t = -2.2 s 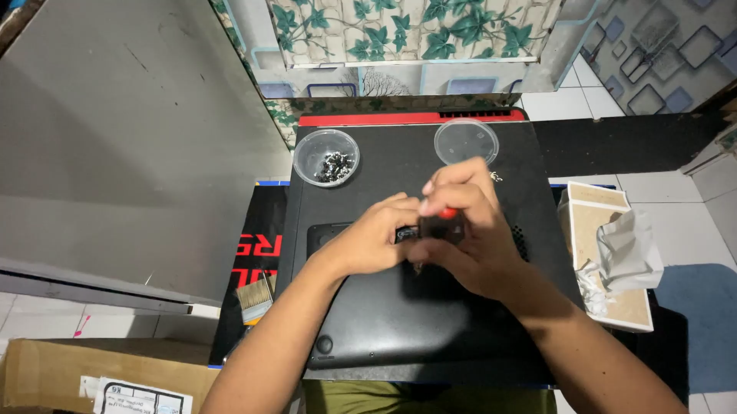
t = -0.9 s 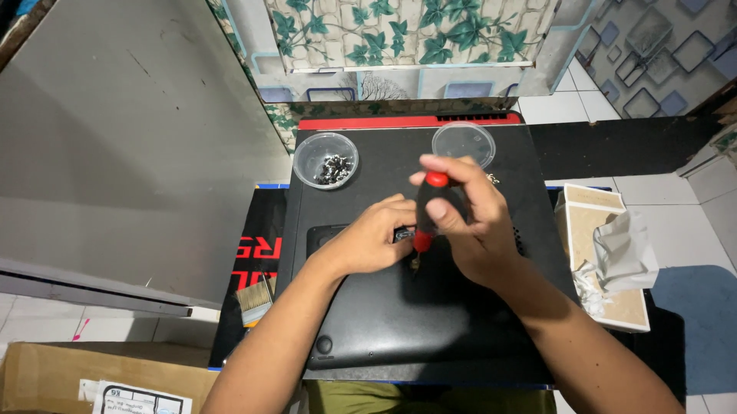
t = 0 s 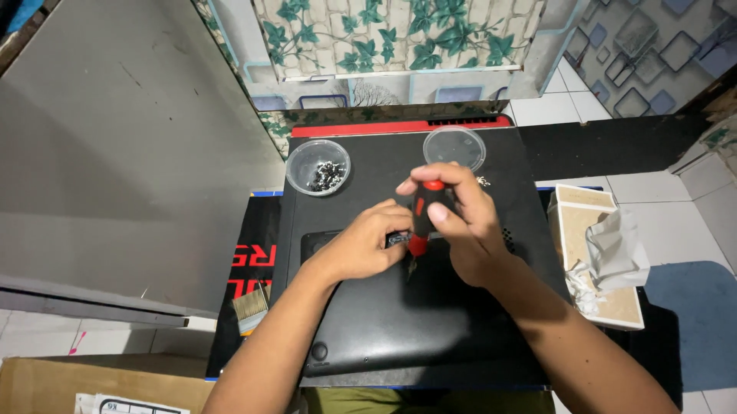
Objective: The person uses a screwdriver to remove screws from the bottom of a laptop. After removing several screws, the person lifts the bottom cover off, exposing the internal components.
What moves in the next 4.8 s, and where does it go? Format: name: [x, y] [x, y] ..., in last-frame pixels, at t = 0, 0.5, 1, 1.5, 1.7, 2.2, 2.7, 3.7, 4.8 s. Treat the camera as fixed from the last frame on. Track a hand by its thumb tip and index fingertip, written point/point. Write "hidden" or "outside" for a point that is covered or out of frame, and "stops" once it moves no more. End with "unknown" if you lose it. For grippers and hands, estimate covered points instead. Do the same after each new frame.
red and black screwdriver: [424, 222] [418, 223] [422, 225] [422, 225] [419, 224] [425, 228] [427, 229] [439, 231] [427, 224]
left hand: [406, 248]/[415, 245] [412, 247]/[412, 246] [407, 251]/[414, 247] [410, 244]/[412, 247] [409, 250]/[410, 248] [408, 254]/[410, 248] [407, 253]/[415, 247] [407, 280]/[412, 276] [411, 289]/[416, 275]
right hand: [431, 208]/[415, 178] [402, 225]/[399, 188] [402, 228]/[415, 172] [407, 239]/[419, 173] [408, 236]/[417, 164] [407, 247]/[426, 179] [415, 243]/[436, 188] [437, 228]/[434, 188] [416, 226]/[427, 173]

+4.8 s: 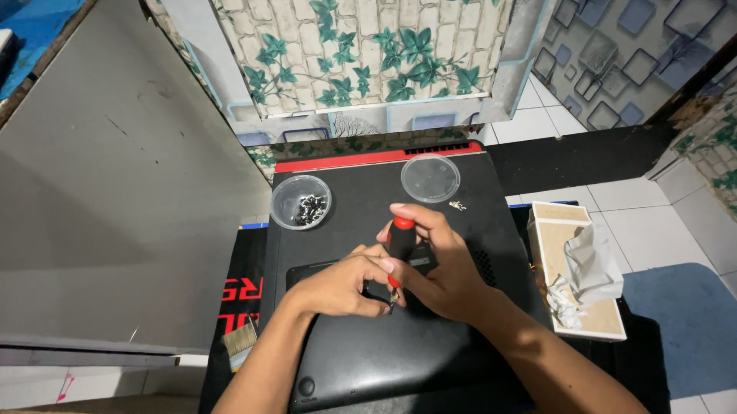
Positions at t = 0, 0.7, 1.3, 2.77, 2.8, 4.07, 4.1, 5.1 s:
red and black screwdriver: [398, 255] [402, 260] [408, 261] [445, 240] [446, 239] [464, 225] stops
left hand: [392, 316]/[396, 301] [380, 300]/[393, 294] [376, 300]/[394, 296] [393, 320]/[389, 316] [394, 319]/[389, 316] [381, 307]/[389, 302] [382, 308]/[388, 302] [385, 319]/[390, 308]
right hand: [388, 257]/[395, 208] [392, 264]/[397, 214] [398, 264]/[399, 215] [436, 233]/[451, 181] [437, 232]/[452, 181] [457, 216]/[475, 179] stops

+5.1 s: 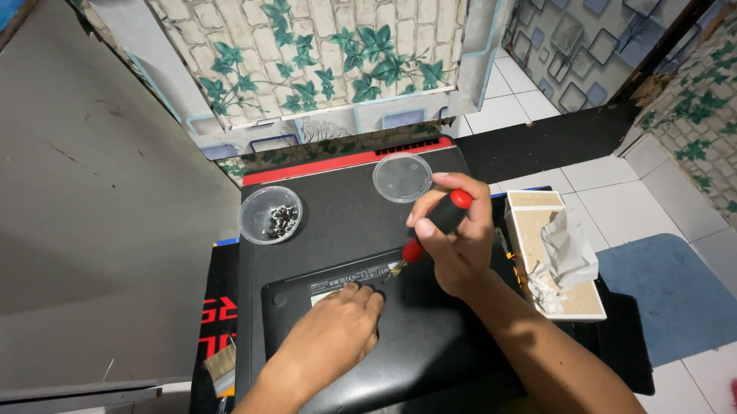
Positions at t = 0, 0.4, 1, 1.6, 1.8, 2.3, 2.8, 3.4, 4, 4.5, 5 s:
left hand: [366, 329]/[370, 318] [367, 328]/[374, 307] [380, 325]/[370, 318] [376, 326]/[369, 318] [369, 326]/[373, 315] [369, 322]/[364, 323] [366, 310]/[355, 315] [387, 282]/[381, 282] [384, 277]/[381, 273] [381, 277]/[385, 276] [380, 273]/[376, 285]
right hand: [424, 221]/[438, 184] [423, 221]/[439, 181] [424, 221]/[438, 181] [426, 218]/[441, 179] [426, 217]/[441, 179] [425, 217]/[440, 178] [425, 213]/[443, 174] [415, 203]/[428, 169] [415, 204]/[426, 170] [415, 204]/[426, 171] [407, 208]/[418, 174]

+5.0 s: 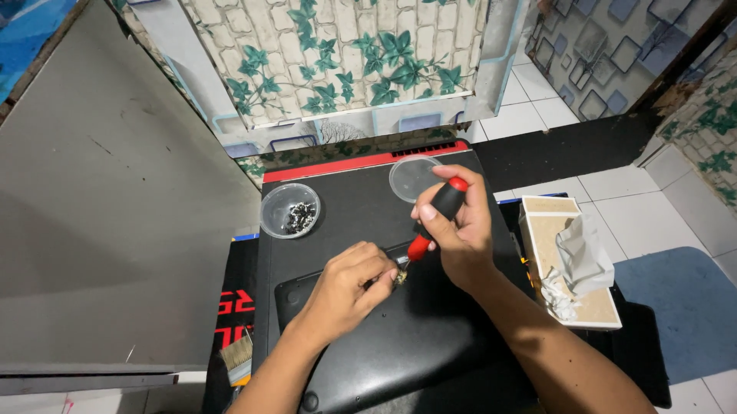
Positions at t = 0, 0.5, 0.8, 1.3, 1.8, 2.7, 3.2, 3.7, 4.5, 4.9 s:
red and black screwdriver: [433, 223] [429, 224] [423, 220] [421, 211] [457, 217] [521, 306] [535, 319] [597, 300] [584, 315] [568, 327]
black laptop: [390, 325] [390, 325] [390, 325] [377, 324] [385, 321] [382, 336] [369, 345] [362, 346] [375, 347] [375, 347]
left hand: [395, 268]/[391, 281] [396, 265]/[391, 276] [336, 232]/[346, 240] [342, 369]/[292, 331] [346, 375]/[296, 341] [319, 365]/[281, 336] [313, 365]/[283, 332] [458, 382]/[462, 339] [475, 386]/[480, 347] [473, 385]/[477, 345]
right hand: [424, 207]/[435, 174] [424, 210]/[437, 174] [423, 206]/[428, 178] [429, 180]/[427, 180] [448, 169]/[438, 194] [510, 253]/[487, 271] [533, 263]/[502, 311] [607, 289]/[617, 276] [581, 304]/[604, 292] [548, 329]/[580, 305]

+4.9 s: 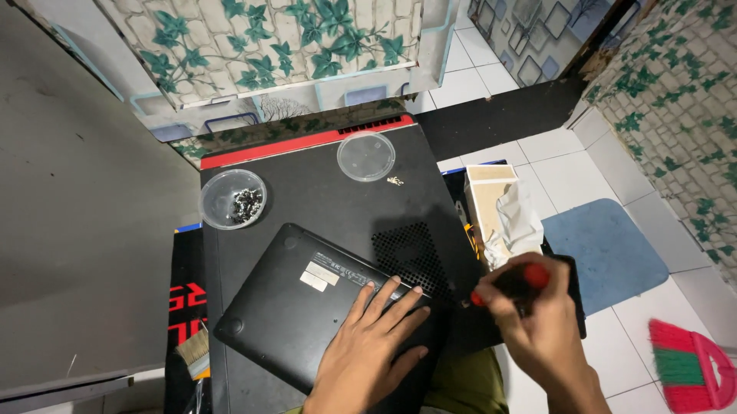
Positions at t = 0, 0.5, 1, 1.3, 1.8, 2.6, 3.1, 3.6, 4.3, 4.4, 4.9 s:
red and black screwdriver: [502, 287] [487, 291] [481, 285] [491, 279] [488, 289] [495, 292] [505, 299] [486, 295] [485, 300] [485, 287] [484, 291]
left hand: [424, 348]/[426, 312] [423, 348]/[427, 313] [430, 299]/[454, 283] [478, 298]/[480, 290] [473, 301]/[471, 309] [487, 313]/[498, 274] [429, 312]/[441, 304] [428, 313]/[439, 303] stops
right hand: [486, 292]/[512, 267] [477, 302]/[472, 293] [469, 303]/[463, 285] [481, 292]/[479, 271] [477, 285]/[478, 280] [505, 301]/[503, 271] [523, 292]/[515, 287] [502, 294]/[502, 275] [476, 297]/[501, 281] [494, 284]/[501, 269] [507, 290]/[504, 270]

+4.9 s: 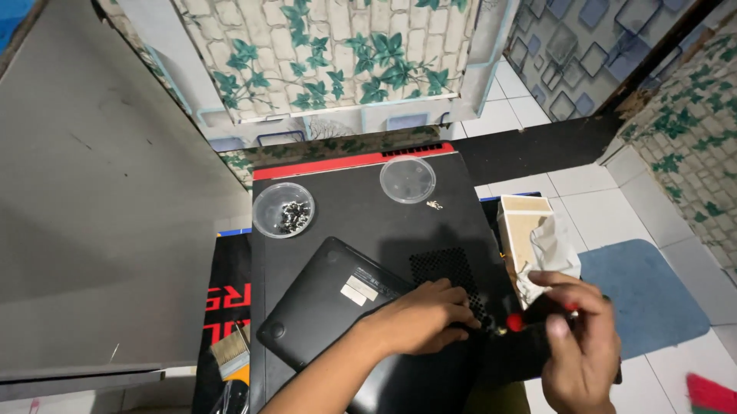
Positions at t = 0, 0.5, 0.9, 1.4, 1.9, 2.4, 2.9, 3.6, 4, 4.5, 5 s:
red and black screwdriver: [534, 316] [546, 330] [537, 316] [534, 314] [531, 321] [539, 311] [538, 309] [542, 313] [539, 316] [544, 315] [549, 320]
right hand: [559, 317]/[554, 297] [574, 318]/[591, 318] [582, 305]/[572, 296] [552, 314]/[580, 304] [586, 321]/[573, 303] [536, 304]/[567, 288] [552, 314]/[563, 273] [537, 320]/[559, 277] [538, 326]/[560, 275] [553, 322]/[559, 285] [527, 320]/[578, 298]

